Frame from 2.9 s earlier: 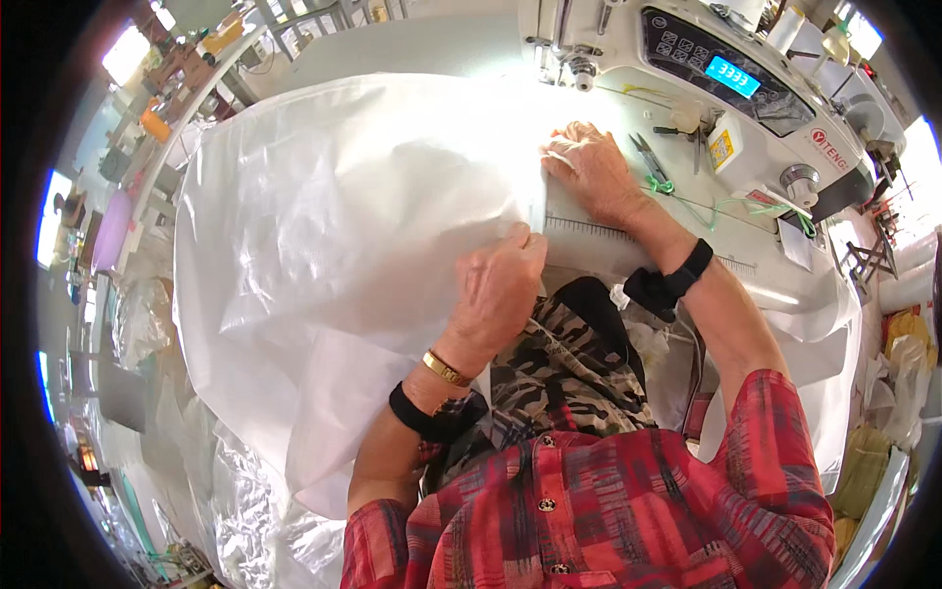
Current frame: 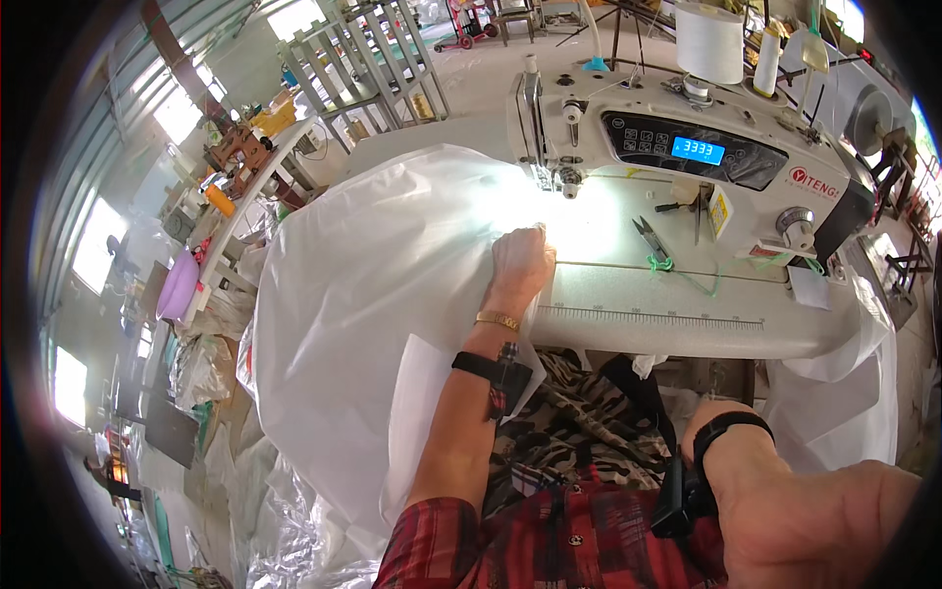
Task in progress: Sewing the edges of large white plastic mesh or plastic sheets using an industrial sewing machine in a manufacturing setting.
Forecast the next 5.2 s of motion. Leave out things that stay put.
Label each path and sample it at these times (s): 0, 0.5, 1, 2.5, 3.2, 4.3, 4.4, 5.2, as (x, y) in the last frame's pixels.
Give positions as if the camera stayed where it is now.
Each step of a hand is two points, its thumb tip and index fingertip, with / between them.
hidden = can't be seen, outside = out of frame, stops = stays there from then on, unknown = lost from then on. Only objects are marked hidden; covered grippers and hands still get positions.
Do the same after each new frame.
large white woven plastic bag: (380, 302) (378, 304) (379, 298) (412, 355) (416, 351) (458, 364) (465, 368) (448, 376)
left hand: (541, 247)/(536, 242) (540, 247)/(536, 241) (542, 245)/(537, 237) (432, 288)/(430, 267) (433, 290)/(431, 272) (457, 380)/(436, 376) (474, 410)/(454, 409) (519, 444)/(527, 438)

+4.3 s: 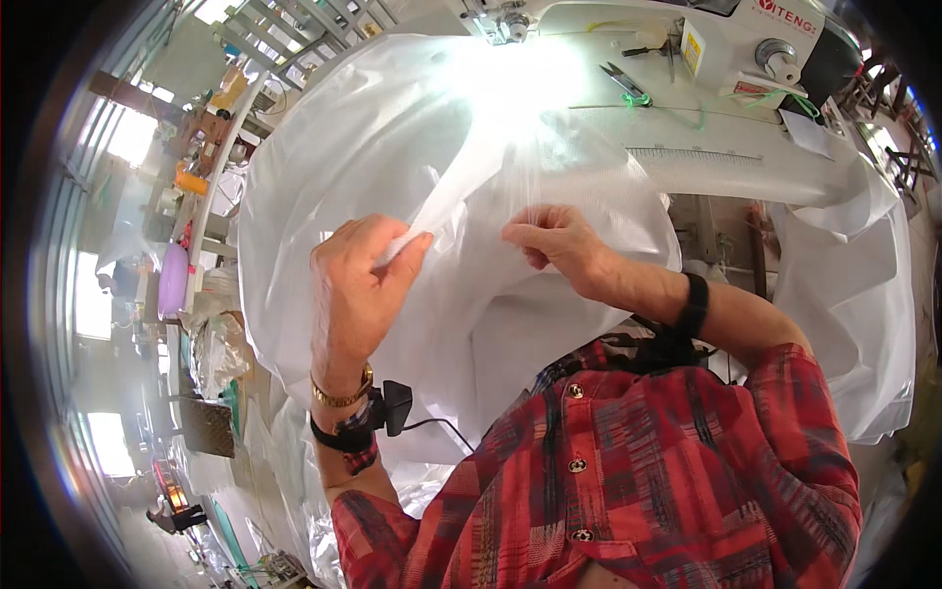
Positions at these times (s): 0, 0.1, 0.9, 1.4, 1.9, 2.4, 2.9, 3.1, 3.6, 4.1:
large white woven plastic bag: (427, 228) (430, 223) (425, 251) (422, 264) (393, 290) (401, 286) (400, 240) (348, 175) (371, 258) (371, 304)
left hand: (423, 239)/(400, 240) (445, 267)/(424, 269) (512, 310)/(523, 307) (512, 303)/(507, 320) (532, 298)/(524, 306) (524, 302)/(519, 310) (405, 275)/(405, 283) (384, 224)/(389, 222) (483, 328)/(482, 320) (471, 316)/(474, 287)
right hand: (507, 227)/(515, 243) (509, 230)/(519, 250) (520, 383)/(533, 367) (663, 253)/(681, 249) (575, 349)/(583, 335) (542, 371)/(546, 358) (507, 293)/(491, 240) (352, 303)/(333, 292) (525, 305)/(522, 295) (495, 276)/(489, 262)

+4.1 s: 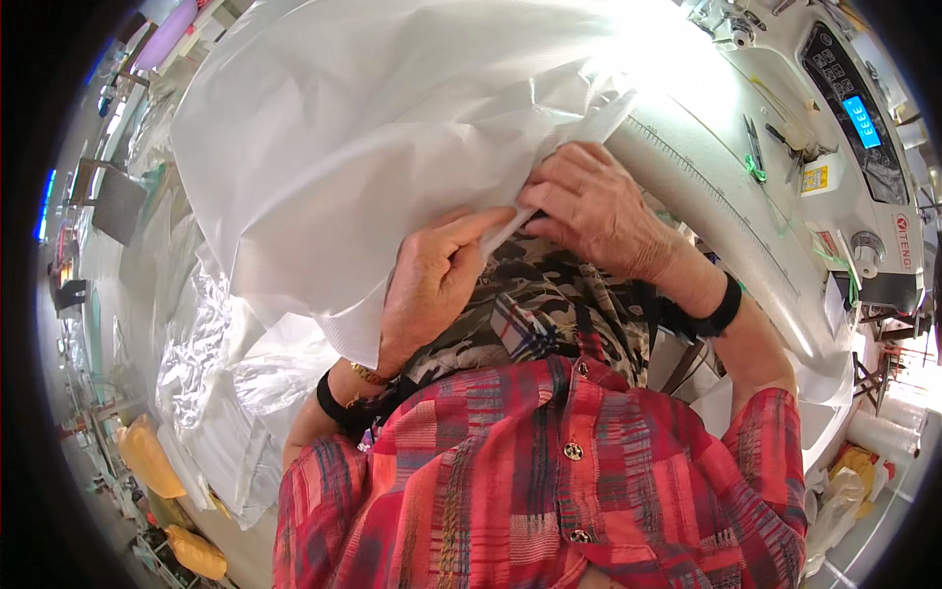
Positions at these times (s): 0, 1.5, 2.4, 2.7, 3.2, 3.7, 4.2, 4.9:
large white woven plastic bag: (375, 155) (417, 99) (408, 41) (400, 38) (403, 105) (451, 136) (458, 120) (503, 90)
left hand: (484, 240)/(505, 211) (553, 250)/(554, 241) (644, 75)/(624, 76) (650, 74)/(639, 64) (480, 59)/(466, 11) (475, 59)/(460, 8) (477, 18)/outside (568, 182)/(580, 159)
right hand: (536, 215)/(542, 197) (633, 91)/(654, 75) (650, 103)/(654, 61) (656, 91)/(672, 45) (540, 212)/(523, 186) (653, 293)/(658, 263) (660, 220)/(653, 197) (627, 251)/(601, 263)

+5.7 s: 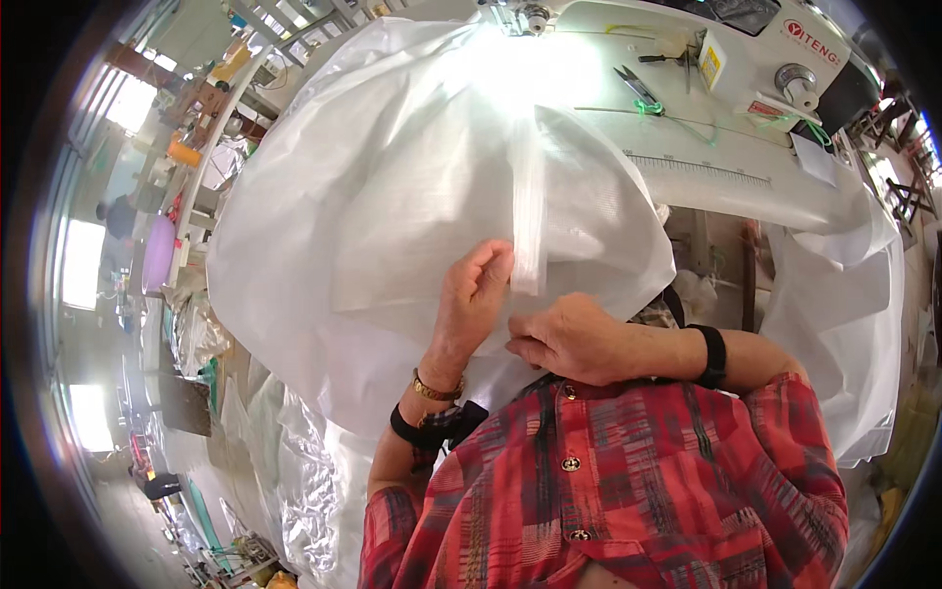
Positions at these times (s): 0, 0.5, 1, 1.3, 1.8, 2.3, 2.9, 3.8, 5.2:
large white woven plastic bag: (412, 221) (416, 229) (387, 238) (375, 237) (374, 240) (381, 241) (360, 208) (358, 267) (376, 188)
left hand: (517, 260)/(512, 260) (518, 259)/(516, 270) (541, 259)/(534, 265) (527, 261)/(531, 266) (518, 260)/(527, 269) (497, 265)/(487, 272) (490, 291)/(483, 294) (501, 299)/(475, 259) (502, 261)/(508, 249)
right hand: (513, 352)/(527, 344) (666, 320)/(656, 291) (578, 378)/(579, 361) (554, 373)/(550, 362) (544, 371)/(540, 359) (557, 302)/(559, 267) (447, 319)/(441, 315) (523, 272)/(510, 267) (509, 124)/(527, 104)

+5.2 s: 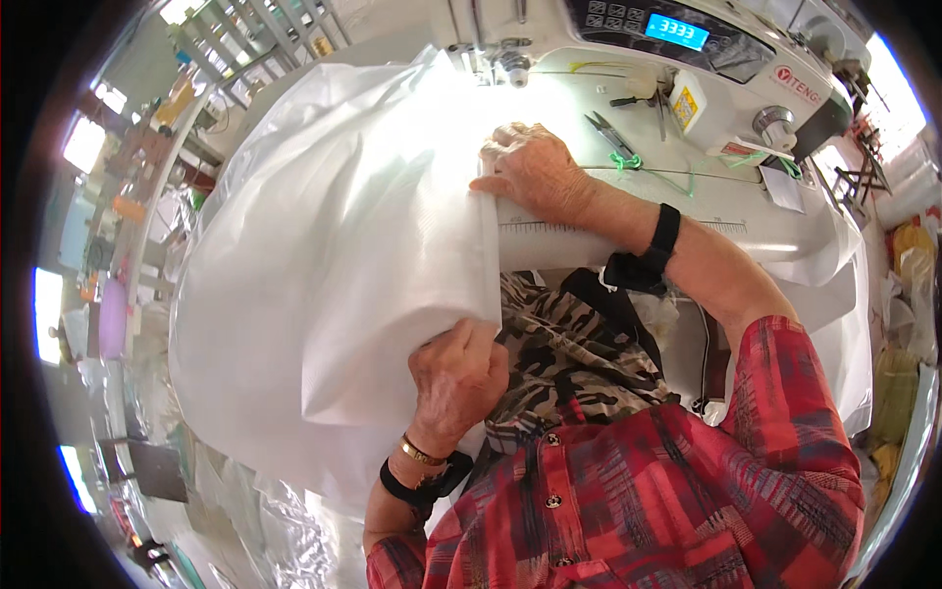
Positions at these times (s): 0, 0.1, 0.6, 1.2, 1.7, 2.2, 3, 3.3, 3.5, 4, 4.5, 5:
large white woven plastic bag: (339, 272) (340, 263) (319, 249) (339, 254) (334, 241) (330, 239) (314, 259) (310, 264) (316, 272) (348, 276) (346, 313) (331, 316)
left hand: (487, 344)/(492, 331) (481, 324)/(486, 313) (486, 208)/(478, 222) (498, 204)/(490, 210) (486, 168)/(480, 177) (474, 177)/(455, 162) (490, 129)/(475, 120) (488, 126)/(478, 125) (491, 151)/(473, 143) (308, 186)/(277, 179) (238, 319)/(234, 316) (518, 405)/(525, 399)
right hand: (476, 185)/(492, 160) (476, 185)/(494, 160) (491, 188)/(502, 172) (508, 161)/(510, 159) (505, 164)/(511, 163) (506, 181)/(509, 173) (496, 157)/(500, 142) (498, 158)/(501, 142) (497, 163)/(501, 144) (506, 164)/(476, 136) (531, 131)/(523, 127) (497, 362)/(483, 351)

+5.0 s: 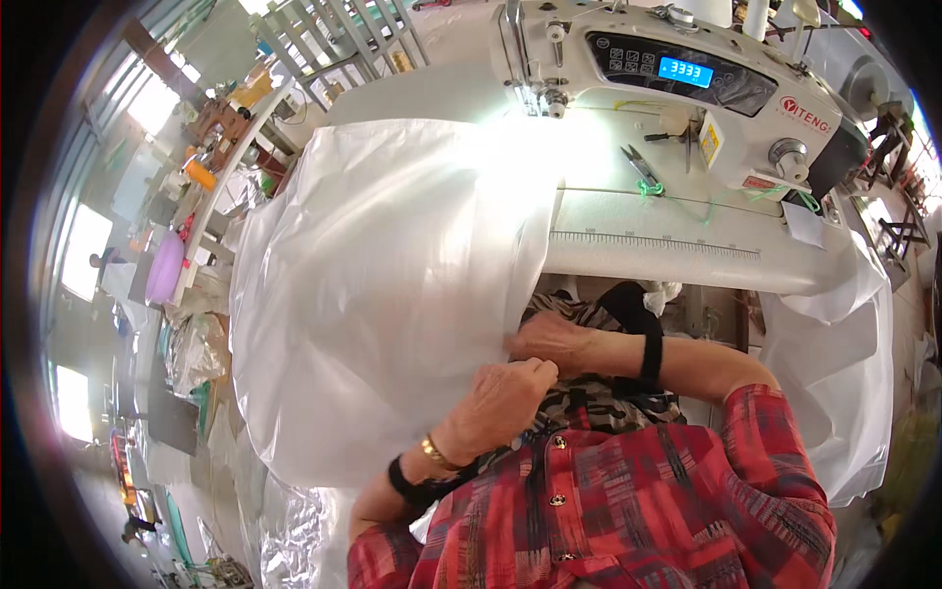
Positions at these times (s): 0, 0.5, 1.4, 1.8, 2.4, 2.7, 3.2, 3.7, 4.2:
large white woven plastic bag: (386, 287) (410, 319) (373, 297) (409, 295) (398, 285) (407, 278) (361, 292) (362, 320) (371, 327)
left hand: (532, 391)/(540, 387) (356, 308)/(358, 286) (246, 389)/(226, 394) (273, 406)/(245, 398) (383, 437)/(366, 406) (394, 351)/(383, 286) (325, 167)/(316, 112) (374, 306)/(376, 280) (404, 466)/(406, 428)
right hand: (523, 357)/(512, 345) (611, 311)/(585, 291) (609, 332)/(598, 338) (655, 328)/(641, 318) (594, 381)/(605, 370) (541, 255)/(525, 241) (503, 145)/(496, 151) (492, 383)/(486, 385) (491, 337)/(466, 341)

